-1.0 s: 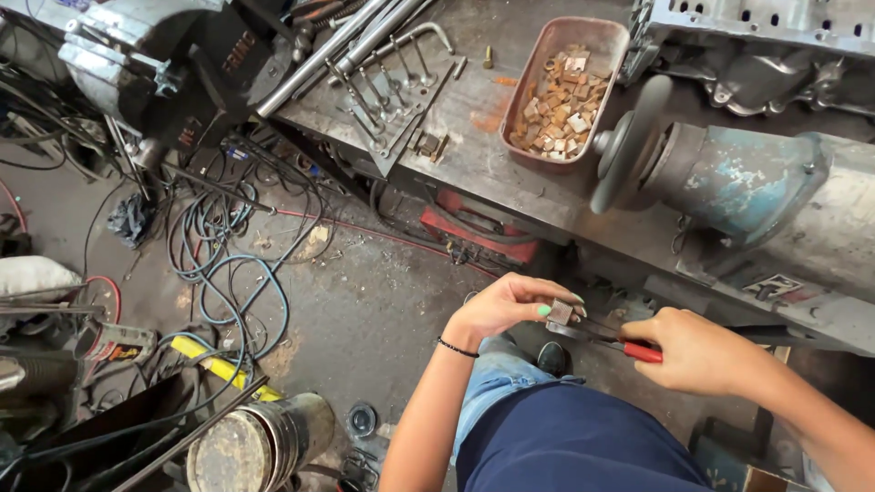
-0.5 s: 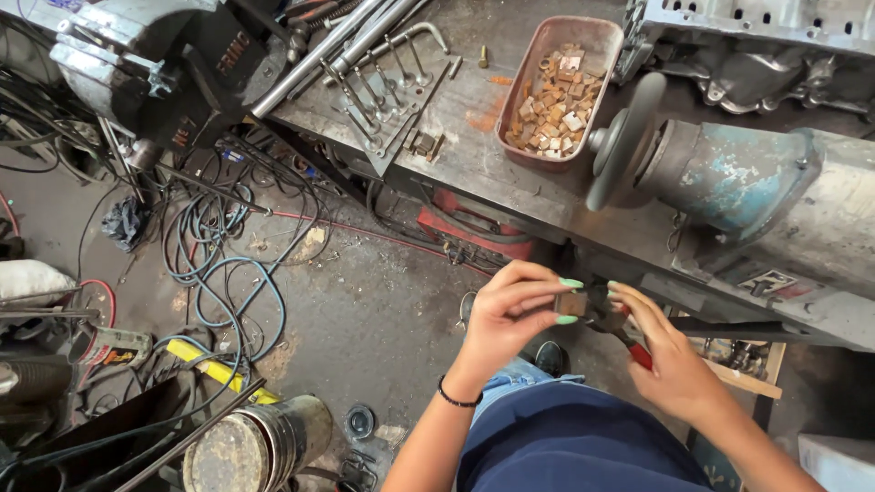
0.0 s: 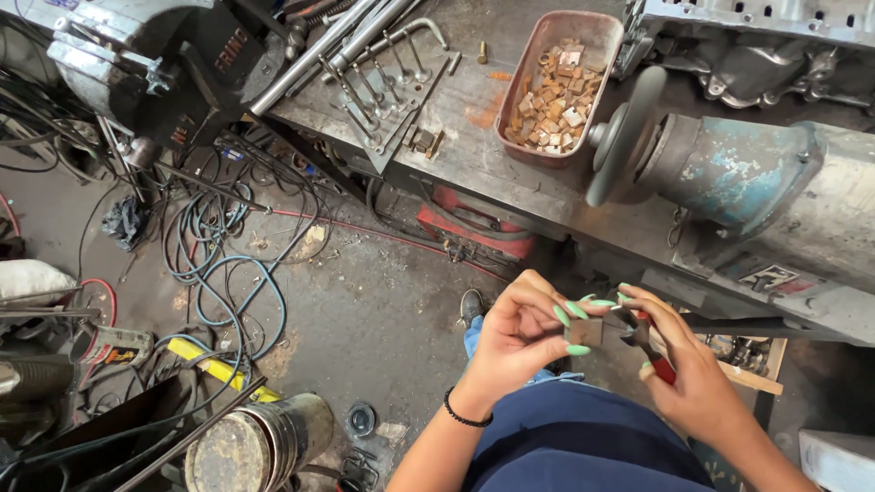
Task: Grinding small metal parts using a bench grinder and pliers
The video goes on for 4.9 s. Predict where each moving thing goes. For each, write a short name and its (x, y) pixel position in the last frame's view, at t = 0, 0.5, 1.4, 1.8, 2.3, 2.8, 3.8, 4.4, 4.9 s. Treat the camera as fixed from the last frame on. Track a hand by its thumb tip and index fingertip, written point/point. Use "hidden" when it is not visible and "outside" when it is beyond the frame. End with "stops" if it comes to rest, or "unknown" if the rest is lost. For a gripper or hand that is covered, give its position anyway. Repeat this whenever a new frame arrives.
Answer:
red-handled pliers: (648, 348) (646, 355) (605, 332) (569, 292) (579, 309) (566, 302) (563, 249) stops
small square metal part: (585, 331) (598, 323) (574, 277) (550, 217) (596, 279) (618, 293) (602, 255) stops
left hand: (575, 345)/(557, 318) (586, 335)/(567, 323) (568, 284)/(544, 279) (543, 227)/(532, 209) (591, 294)/(567, 292) (583, 300)/(565, 283) (555, 260)/(535, 243) stops
right hand: (656, 373)/(623, 300) (648, 392)/(631, 326) (607, 367)/(581, 346) (555, 316)/(550, 313) (537, 332)/(539, 331) (490, 300)/(525, 280) (538, 237)/(543, 256) (539, 237)/(545, 254) (539, 229)/(547, 258)

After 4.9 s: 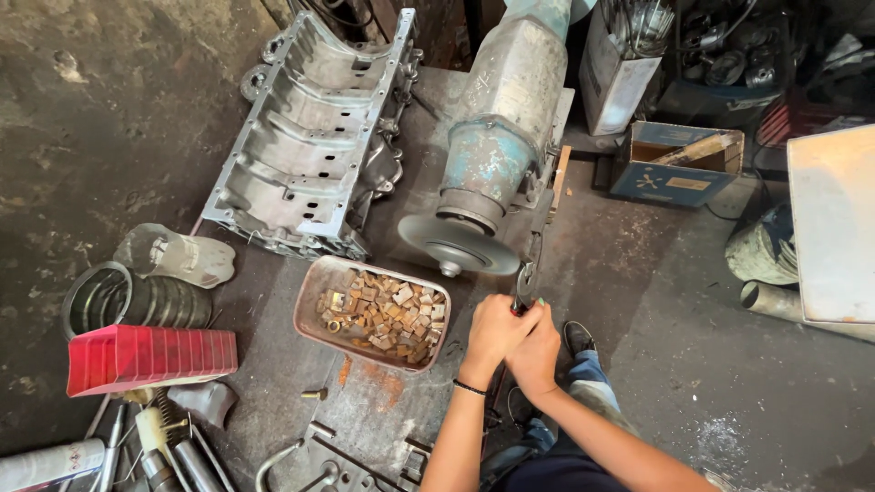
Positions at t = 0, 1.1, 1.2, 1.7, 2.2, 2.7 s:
right hand: (500, 323)/(528, 314) (498, 329)/(527, 320) (499, 326)/(527, 315) (497, 330)/(526, 323) (500, 323)/(524, 318) (503, 346)/(525, 329)

